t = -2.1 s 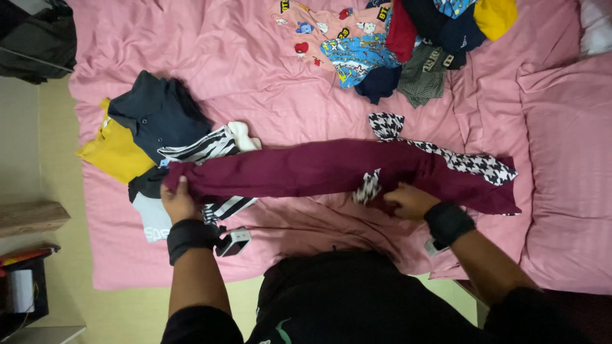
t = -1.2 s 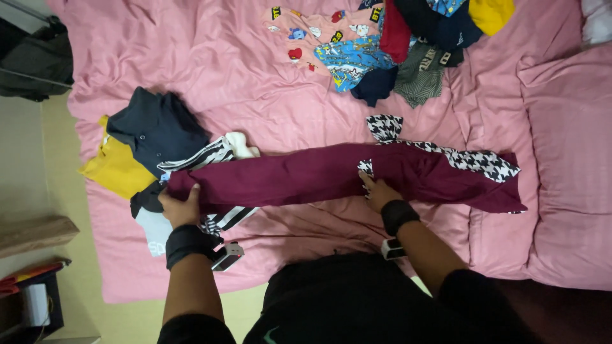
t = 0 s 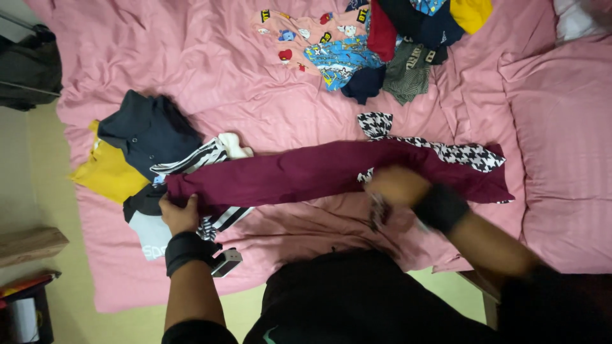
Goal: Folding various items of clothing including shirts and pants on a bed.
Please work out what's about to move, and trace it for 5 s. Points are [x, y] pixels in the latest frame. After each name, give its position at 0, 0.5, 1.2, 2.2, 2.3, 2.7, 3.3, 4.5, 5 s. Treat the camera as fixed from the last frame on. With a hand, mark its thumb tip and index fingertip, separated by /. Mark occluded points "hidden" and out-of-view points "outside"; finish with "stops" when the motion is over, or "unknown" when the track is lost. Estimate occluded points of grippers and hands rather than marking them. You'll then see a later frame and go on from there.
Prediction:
maroon houndstooth garment: [338, 169] [336, 169] [335, 172] [380, 167] [381, 169] [366, 172] [351, 179] [379, 178] [363, 171]
left hand: [195, 194]/[167, 191] [191, 191]/[164, 193] [186, 194]/[173, 190] [280, 181]/[257, 178] [278, 182]/[264, 180] [239, 187]/[232, 181] [280, 191]/[268, 174] [339, 185]/[322, 171] [325, 178]/[313, 160]
right hand: [375, 194]/[371, 194] [392, 193]/[397, 163] [404, 194]/[409, 178] [393, 212]/[394, 202] [392, 214]/[394, 200] [415, 194]/[424, 167] [406, 194]/[417, 174] [424, 193]/[444, 176] [389, 202]/[393, 195]

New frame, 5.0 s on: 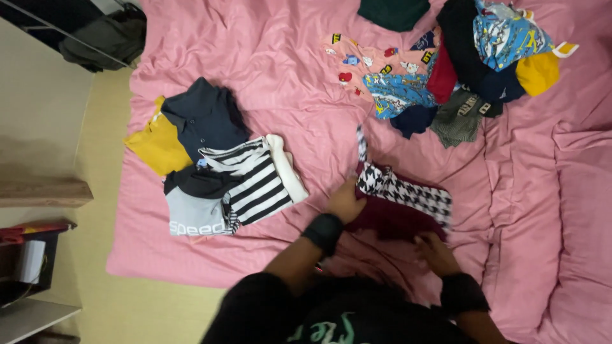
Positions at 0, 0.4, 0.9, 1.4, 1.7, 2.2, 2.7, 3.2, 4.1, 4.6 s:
maroon houndstooth garment: [400, 204] [398, 204] [352, 199] [355, 197] [374, 169] [362, 223] [360, 204] [359, 211] [231, 176] [241, 171]
left hand: [364, 201]/[356, 180] [374, 228]/[389, 215] [320, 235]/[308, 209] [332, 182]/[343, 179] [352, 187]/[349, 163] [347, 223]/[342, 209] [344, 221]/[320, 197] [348, 214]/[342, 203] [270, 181]/[239, 160] [284, 176]/[247, 150]
right hand: [417, 241]/[421, 235] [401, 201]/[393, 191] [377, 206]/[373, 180] [390, 214]/[384, 198] [399, 211]/[393, 200] [386, 241]/[385, 232] [380, 224]/[386, 212] [369, 228]/[375, 220] [369, 202]/[363, 189] [453, 109]/[460, 93]

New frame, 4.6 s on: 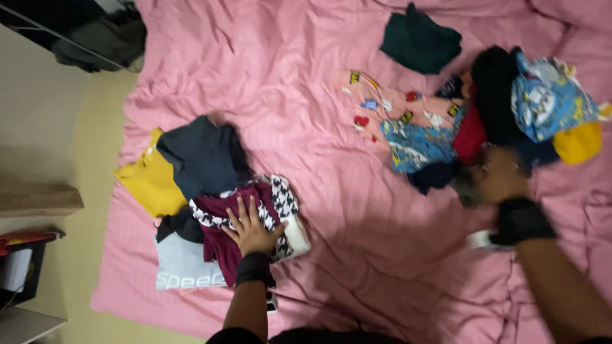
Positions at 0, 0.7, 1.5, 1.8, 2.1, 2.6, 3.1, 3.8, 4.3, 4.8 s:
maroon houndstooth garment: [241, 225] [243, 215] [192, 306] stops
blue patterned shirt: [551, 99] [523, 122] [356, 273] [358, 335] outside outside outside outside outside outside
left hand: [286, 225]/[249, 195] [287, 214]/[250, 184] [394, 322]/[411, 285] [369, 328]/[373, 305] outside [296, 333]/[291, 310] outside [313, 332]/[307, 328] outside outside
right hand: [474, 169]/[484, 153] [491, 139]/[499, 127] [391, 277]/[391, 274] [371, 324]/[372, 315] [370, 321]/[355, 302] outside outside outside outside/[352, 324] outside/[398, 337]

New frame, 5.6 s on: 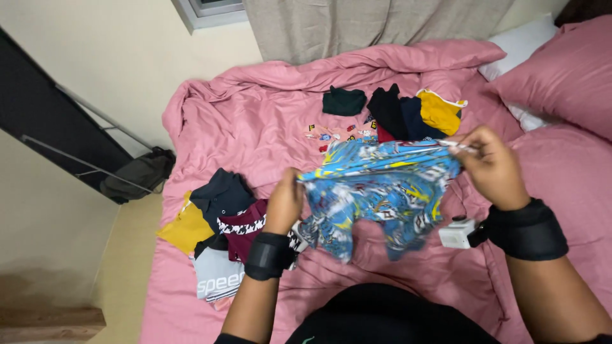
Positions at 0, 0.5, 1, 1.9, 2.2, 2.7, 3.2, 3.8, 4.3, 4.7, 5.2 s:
blue patterned shirt: [375, 189] [372, 198] [377, 218] [388, 246] [377, 220] [405, 187] [387, 253] [394, 248] [398, 240] [389, 249] [390, 249]
left hand: [303, 185]/[299, 176] [308, 207]/[295, 182] [253, 239]/[251, 231] [231, 272]/[231, 257] [243, 195]/[235, 190] [261, 202]/[261, 194] [292, 275]/[302, 251] [304, 250]/[301, 238] [343, 216]/[345, 199] [318, 219]/[315, 215] [300, 243]/[300, 235]
right hand: [455, 151]/[463, 146] [456, 167]/[462, 148] [505, 174]/[512, 176] [570, 204]/[580, 204] [535, 152]/[531, 163] unknown

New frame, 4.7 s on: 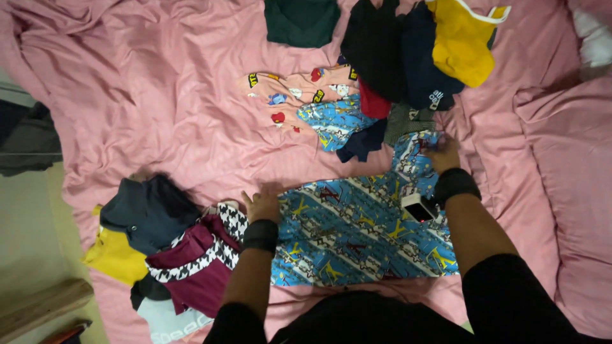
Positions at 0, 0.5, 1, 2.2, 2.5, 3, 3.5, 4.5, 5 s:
blue patterned shirt: [361, 227] [362, 239] [352, 243] [348, 246] [351, 246] [349, 244] [351, 238] [387, 236] [340, 238]
left hand: [273, 200]/[269, 193] [252, 253]/[251, 239] [249, 264]/[246, 254] [265, 275]/[251, 265] [266, 275]/[251, 263] [262, 269]/[248, 261] [263, 252]/[247, 250] [315, 240]/[307, 233] [263, 243]/[255, 232]
right hand: [423, 151]/[439, 133] [448, 218]/[446, 207] [451, 263]/[445, 257] [432, 226]/[441, 213] [407, 235]/[400, 222] [434, 215]/[438, 201] [451, 210]/[454, 206] [432, 271]/[430, 255] [437, 279]/[437, 253]

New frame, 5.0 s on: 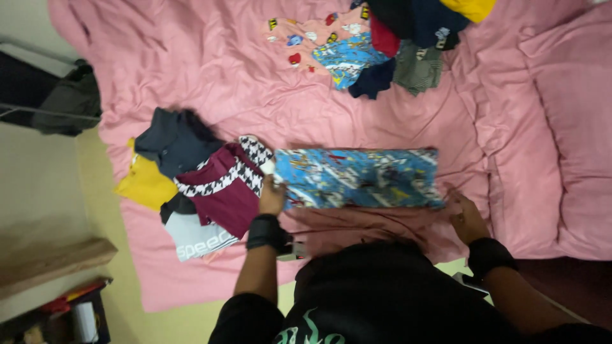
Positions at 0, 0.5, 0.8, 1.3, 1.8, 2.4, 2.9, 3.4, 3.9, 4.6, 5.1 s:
blue patterned shirt: [359, 178] [370, 178] [375, 178] [382, 177] [390, 181] [350, 174] [320, 188] [180, 181] [162, 139] stops
left hand: [285, 183]/[277, 174] [339, 182]/[328, 165] [381, 178]/[377, 169] [373, 175]/[355, 164] [374, 182]/[370, 174] [346, 226]/[353, 214] [296, 214]/[300, 197] [164, 194]/[165, 188] [205, 167]/[165, 160] [297, 194]/[281, 174] [307, 189]/[295, 171]
right hand: [454, 215]/[454, 191] [454, 221]/[457, 197] [461, 234]/[468, 211] [459, 238]/[462, 217] [455, 238]/[456, 220] [374, 166]/[363, 169] [332, 188]/[324, 180] [372, 184]/[372, 175] [404, 174]/[404, 167] [410, 91]/[429, 72] [392, 96]/[391, 88]

